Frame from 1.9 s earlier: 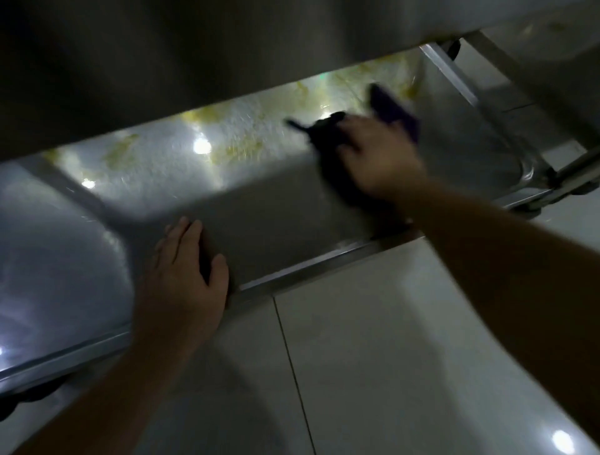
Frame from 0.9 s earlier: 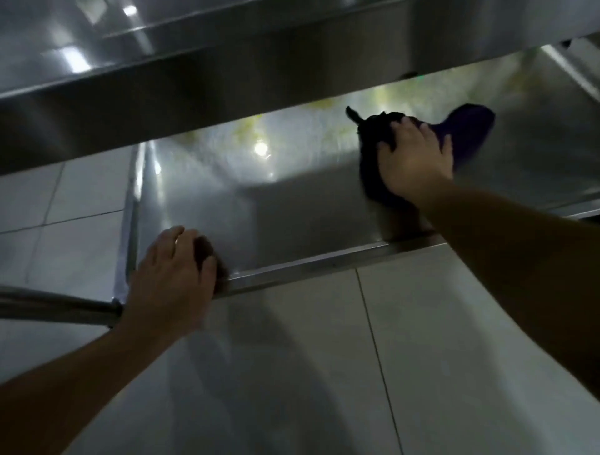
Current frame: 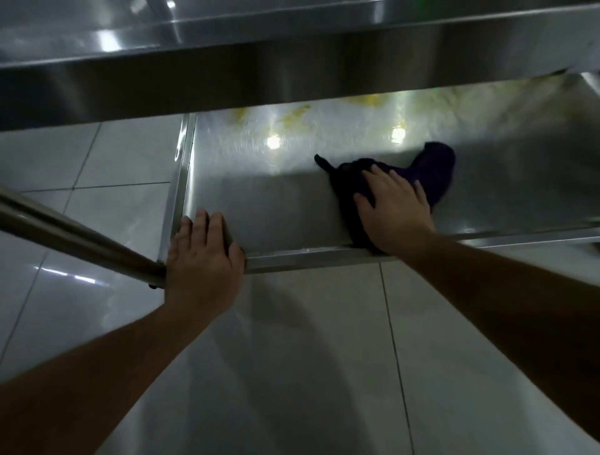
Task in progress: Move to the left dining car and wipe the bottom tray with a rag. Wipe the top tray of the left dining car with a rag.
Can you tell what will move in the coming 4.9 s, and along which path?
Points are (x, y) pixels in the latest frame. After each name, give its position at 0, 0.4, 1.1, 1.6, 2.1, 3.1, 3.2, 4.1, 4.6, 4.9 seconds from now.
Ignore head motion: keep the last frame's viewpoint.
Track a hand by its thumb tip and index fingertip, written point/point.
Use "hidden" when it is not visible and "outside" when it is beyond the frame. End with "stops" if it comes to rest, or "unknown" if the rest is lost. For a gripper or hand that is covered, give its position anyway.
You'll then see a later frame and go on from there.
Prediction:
dark purple rag: (386, 192) (325, 227) (495, 339) hidden hidden hidden hidden hidden hidden hidden
left hand: (231, 242)/(212, 218) (232, 242)/(215, 214) (308, 358)/(294, 316) unknown
right hand: (359, 193)/(365, 170) (306, 262)/(305, 234) (472, 315)/(496, 335) unknown

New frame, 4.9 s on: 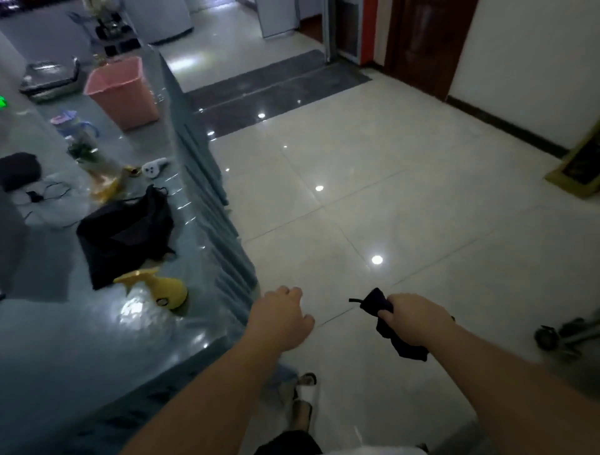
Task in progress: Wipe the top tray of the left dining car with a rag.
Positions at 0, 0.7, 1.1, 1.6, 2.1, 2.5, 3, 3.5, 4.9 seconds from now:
dark purple rag: (391, 324) (506, 289) (595, 265) outside (566, 271) (525, 290) (521, 327) (536, 368) (580, 369)
left hand: (311, 311)/(299, 290) (452, 222)/(450, 212) (560, 203)/(561, 196) outside outside (580, 264)/(590, 276) (543, 309)/(554, 319) (545, 350)/(560, 362) (593, 347)/(588, 343)
right hand: (381, 311)/(392, 321) (508, 276)/(509, 289) outside/(591, 270) outside (583, 276)/(567, 273) (539, 298)/(525, 295) (531, 325)/(521, 330) (546, 366)/(538, 373) (584, 354)/(599, 365)

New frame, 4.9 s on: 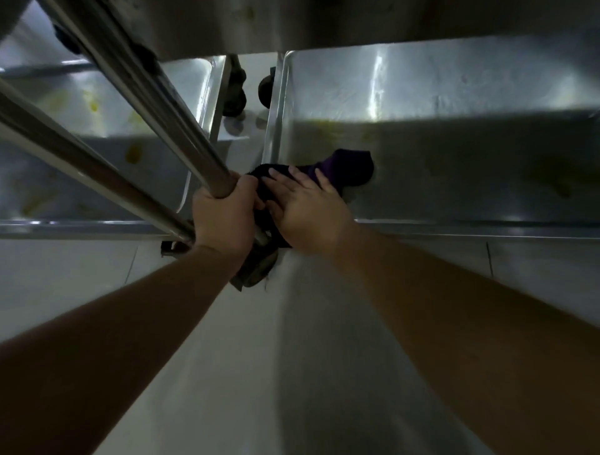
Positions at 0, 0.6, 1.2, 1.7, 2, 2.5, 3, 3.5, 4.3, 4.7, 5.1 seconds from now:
dark purple rag: (305, 188) (298, 183) (287, 170) (300, 161) (328, 195) (484, 191) (516, 156) (372, 169) (452, 191) outside (551, 196)
left hand: (251, 185)/(254, 194) (248, 188)/(248, 195) (250, 190)/(251, 195) (251, 187)/(246, 195) (248, 192)/(252, 199) (290, 290)/(275, 296) (339, 221)/(321, 192) (327, 206)/(296, 176) (326, 205)/(298, 175) (347, 198)/(324, 169) (460, 154)/(425, 135)
right hand: (270, 197)/(265, 174) (270, 197)/(260, 173) (264, 193)/(250, 170) (271, 164)/(266, 138) (309, 212)/(297, 184) (444, 193)/(449, 164) (486, 138)/(490, 119) (356, 189)/(338, 169) (434, 208)/(415, 183) outside (531, 210)/(511, 178)

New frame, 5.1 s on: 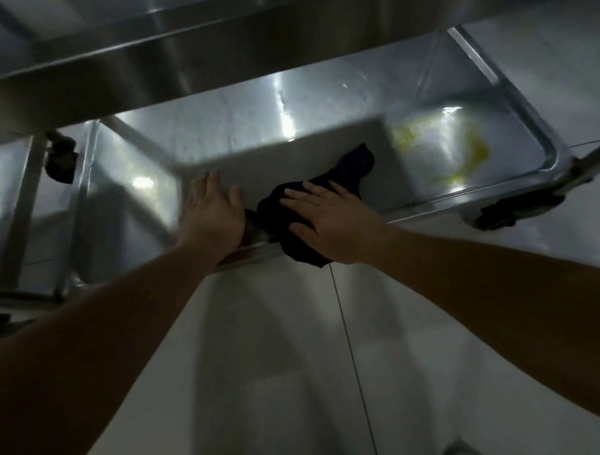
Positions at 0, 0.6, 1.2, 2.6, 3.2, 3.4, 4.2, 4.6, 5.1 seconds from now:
dark purple rag: (311, 205) (401, 187) (512, 152) (470, 109) (377, 167) (484, 157) (488, 172) (323, 202) (347, 182)
left hand: (232, 187)/(210, 173) (247, 204)/(220, 183) (249, 207)/(222, 184) (254, 214)/(226, 185) (257, 215)/(225, 185) (256, 214)/(226, 184) (254, 217)/(224, 188) (238, 213)/(225, 188) (132, 250)/(114, 221)
right hand: (293, 222)/(283, 196) (376, 196)/(379, 176) (494, 141)/(509, 121) (452, 95)/(462, 79) (360, 185)/(349, 162) (473, 141)/(495, 127) (476, 168)/(495, 151) (294, 224)/(297, 194) (318, 188)/(323, 163)

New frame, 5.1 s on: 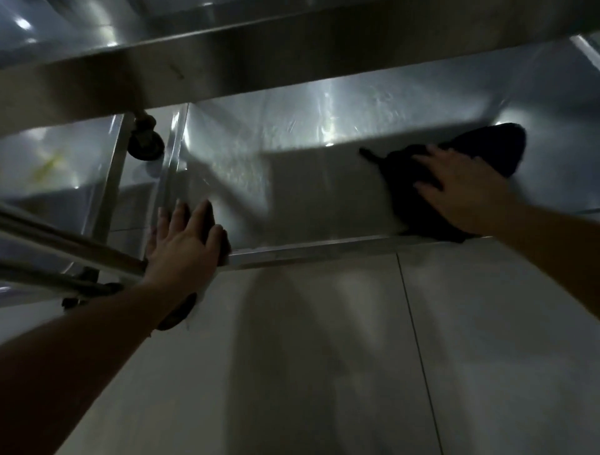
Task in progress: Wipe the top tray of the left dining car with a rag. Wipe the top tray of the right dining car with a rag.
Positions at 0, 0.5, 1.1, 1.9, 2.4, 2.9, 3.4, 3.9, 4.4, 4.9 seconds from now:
dark purple rag: (445, 180) (339, 163) (451, 168) (285, 238) (320, 396) hidden hidden hidden hidden hidden
left hand: (218, 226)/(202, 196) (217, 224)/(203, 194) (218, 225)/(200, 195) (232, 226)/(225, 203) (214, 408)/(206, 364) unknown
right hand: (415, 183)/(416, 159) (302, 164)/(312, 142) (419, 158)/(436, 139) (261, 248)/(285, 236) (292, 349)/(327, 355) unknown

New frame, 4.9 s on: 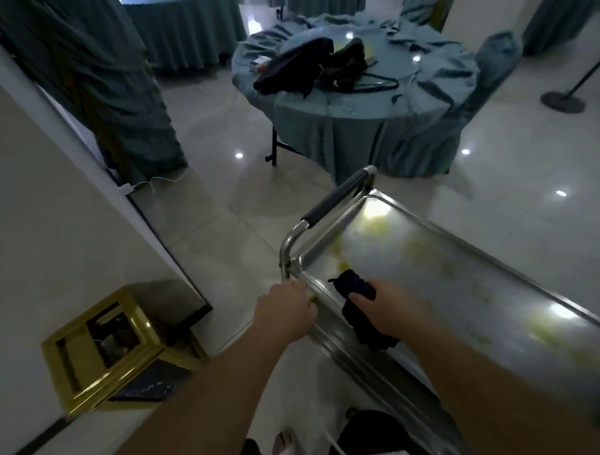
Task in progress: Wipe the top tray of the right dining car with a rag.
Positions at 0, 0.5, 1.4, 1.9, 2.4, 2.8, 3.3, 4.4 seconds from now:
dark purple rag: (361, 310) (374, 259) (343, 234) (342, 249) (386, 213) (346, 287) (416, 229) (449, 248)
left hand: (312, 301)/(304, 294) (325, 244)/(321, 233) (365, 196)/(371, 187) (361, 198)/(367, 187) stops
right hand: (352, 292)/(362, 300) (368, 244)/(375, 258) (336, 216)/(342, 220) (315, 244)/(329, 231) (360, 211)/(372, 204) (323, 286)/(338, 275) (399, 222)/(411, 215) (434, 240)/(446, 232)

